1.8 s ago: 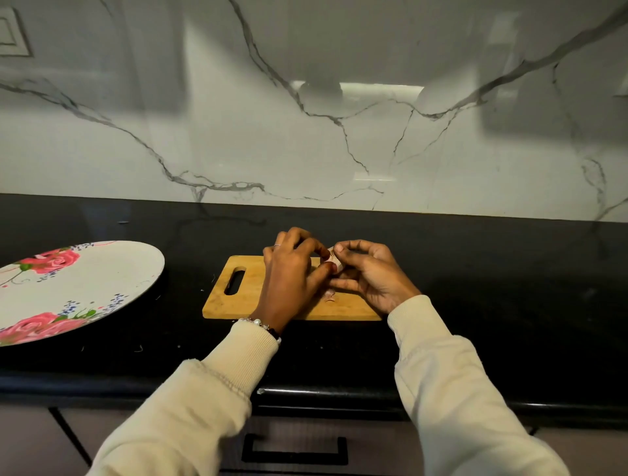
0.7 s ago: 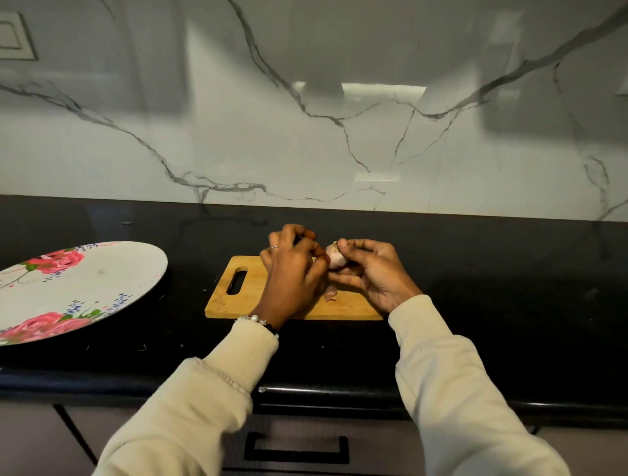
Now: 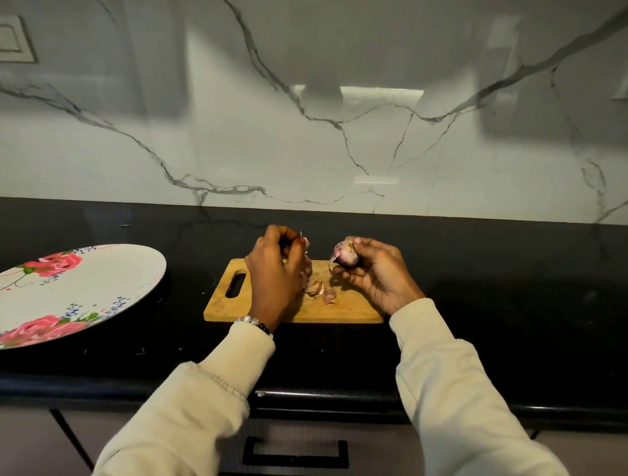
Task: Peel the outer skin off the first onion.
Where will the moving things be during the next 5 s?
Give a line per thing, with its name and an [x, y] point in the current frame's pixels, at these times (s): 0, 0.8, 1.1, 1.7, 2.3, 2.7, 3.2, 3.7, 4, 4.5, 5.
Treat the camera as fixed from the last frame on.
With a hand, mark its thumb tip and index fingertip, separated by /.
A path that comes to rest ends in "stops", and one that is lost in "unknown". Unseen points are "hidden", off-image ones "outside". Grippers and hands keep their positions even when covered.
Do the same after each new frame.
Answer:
left hand: [301, 234]/[298, 233] [315, 251]/[314, 253] [305, 247]/[303, 243] [324, 252]/[330, 247] [315, 249]/[319, 251] [305, 243]/[307, 256] [324, 248]/[329, 255] [325, 245]/[331, 244] [325, 250]/[333, 253] [319, 252]/[323, 255] [315, 245]/[324, 251]
right hand: [353, 244]/[343, 242] [349, 247]/[335, 245] [352, 247]/[337, 244] [344, 248]/[330, 246] [342, 247]/[327, 243] [354, 242]/[339, 233] [349, 244]/[330, 232] [348, 245]/[332, 229] [348, 244]/[332, 230] [343, 248]/[327, 235] [356, 243]/[342, 222]

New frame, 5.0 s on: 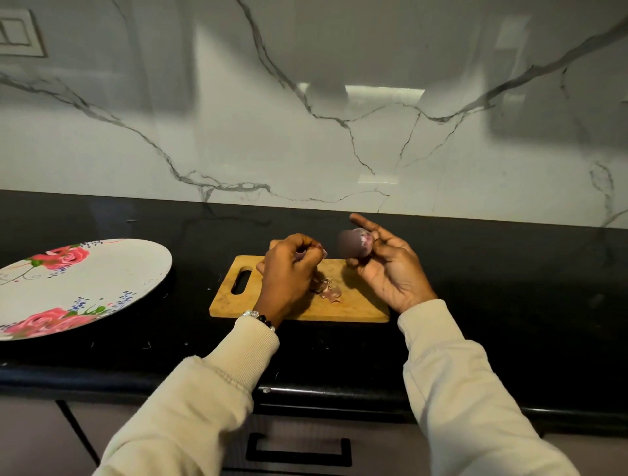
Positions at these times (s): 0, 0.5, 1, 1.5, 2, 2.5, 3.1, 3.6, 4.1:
small red onion: [358, 243] [351, 253] [345, 255] [342, 250] [341, 256] [338, 258] [337, 262] [336, 261] [337, 256]
left hand: [322, 243]/[330, 249] [336, 247]/[339, 230] [332, 258]/[332, 257] [319, 238]/[319, 256] [334, 254]/[334, 235] [335, 258]/[333, 242] [328, 255]/[331, 243] [328, 261]/[327, 254] [326, 255]/[328, 248]
right hand: [362, 242]/[349, 221] [353, 246]/[340, 224] [349, 246]/[335, 226] [351, 243]/[340, 239] [344, 248]/[337, 244] [344, 245]/[337, 250] [337, 257]/[333, 247] [335, 257]/[333, 246] [339, 252]/[337, 241]

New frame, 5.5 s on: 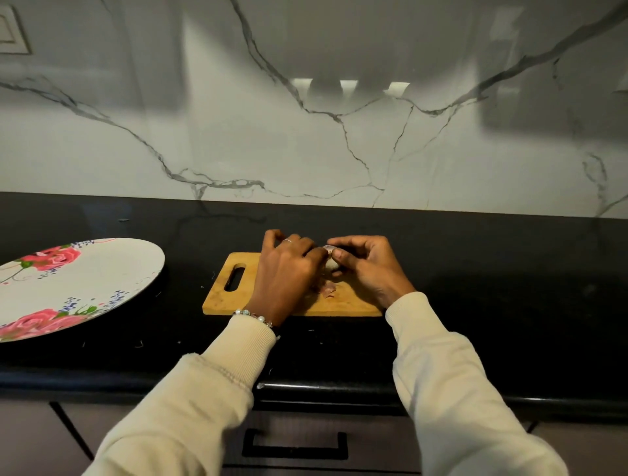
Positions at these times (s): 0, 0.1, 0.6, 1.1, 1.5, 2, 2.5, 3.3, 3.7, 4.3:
left hand: [329, 271]/[316, 259] [327, 289]/[313, 264] [318, 251]/[312, 247] [323, 253]/[319, 254] [324, 250]/[324, 245] [317, 253]/[318, 249] [324, 253]/[324, 257] [318, 244]/[316, 242] [324, 285]/[316, 260] [325, 291]/[316, 262]

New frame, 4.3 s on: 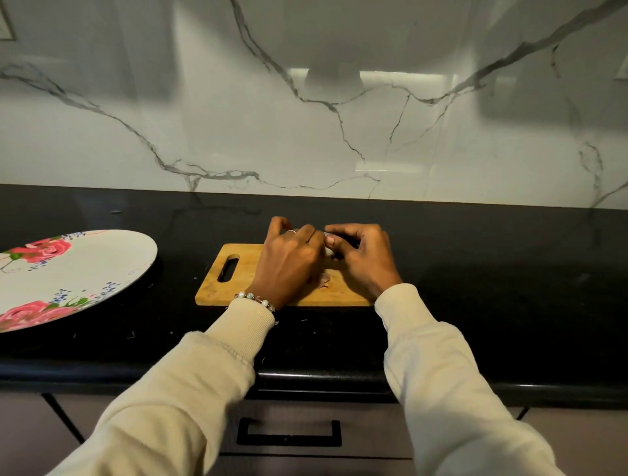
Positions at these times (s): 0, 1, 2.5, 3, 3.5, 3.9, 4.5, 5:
small red onion: [329, 245] [326, 240] [325, 232] [324, 235] [323, 235] [324, 234] [323, 235] [327, 230]
left hand: [319, 282]/[310, 252] [315, 231]/[316, 228] [314, 230]/[324, 222] [317, 235]/[323, 232] [313, 235]/[318, 236] [312, 232]/[318, 235] [310, 235]/[313, 232] [312, 223]/[312, 220]
right hand: [329, 238]/[327, 226] [331, 233]/[327, 221] [333, 233]/[328, 214] [327, 236]/[326, 218] [326, 238]/[326, 219] [328, 235]/[327, 218] [326, 237]/[325, 219] [334, 230]/[333, 215]

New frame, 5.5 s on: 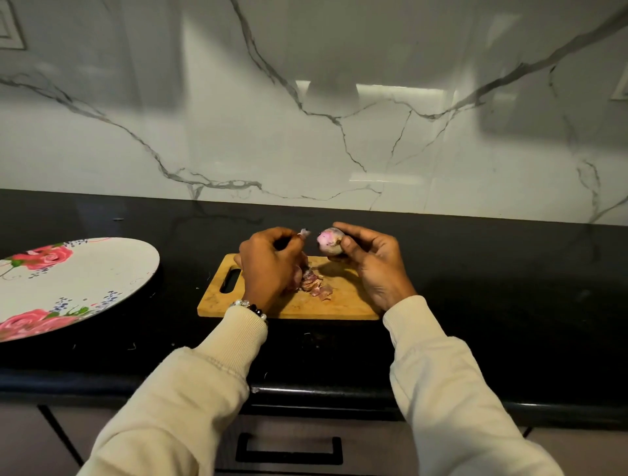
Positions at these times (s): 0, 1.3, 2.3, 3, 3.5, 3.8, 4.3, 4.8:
left hand: [306, 231]/[308, 237] [322, 240]/[324, 252] [317, 243]/[321, 245] [313, 241]/[321, 241] [311, 237]/[311, 245] [303, 236]/[304, 241] [304, 245]/[305, 225] [324, 246]/[321, 238]

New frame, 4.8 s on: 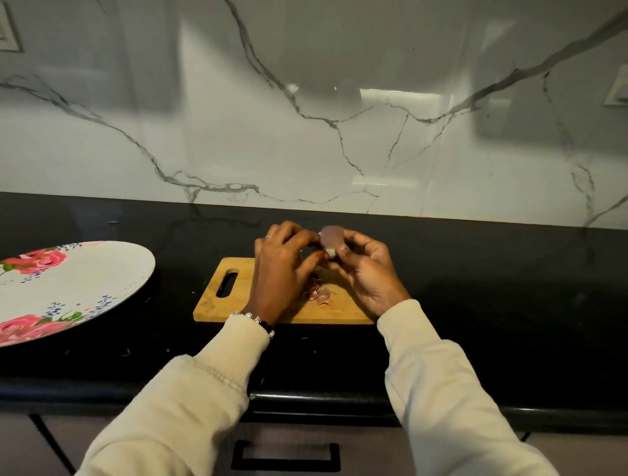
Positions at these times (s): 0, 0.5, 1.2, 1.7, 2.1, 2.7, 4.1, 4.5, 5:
small red onion: [331, 242] [326, 249] [329, 247] [327, 251] [326, 255] [330, 246] [331, 248] [328, 251] [330, 243]
left hand: [321, 249]/[318, 241] [317, 249]/[315, 241] [315, 249]/[314, 239] [317, 254]/[315, 244] [321, 256]/[313, 254] [308, 246]/[306, 245] [319, 250]/[317, 238] [312, 252]/[312, 244] [300, 234]/[305, 232]
right hand: [335, 246]/[329, 231] [329, 251]/[323, 237] [335, 248]/[328, 235] [330, 251]/[324, 239] [327, 255]/[320, 244] [338, 250]/[332, 238] [336, 249]/[329, 238] [332, 252]/[324, 242] [339, 246]/[331, 235]

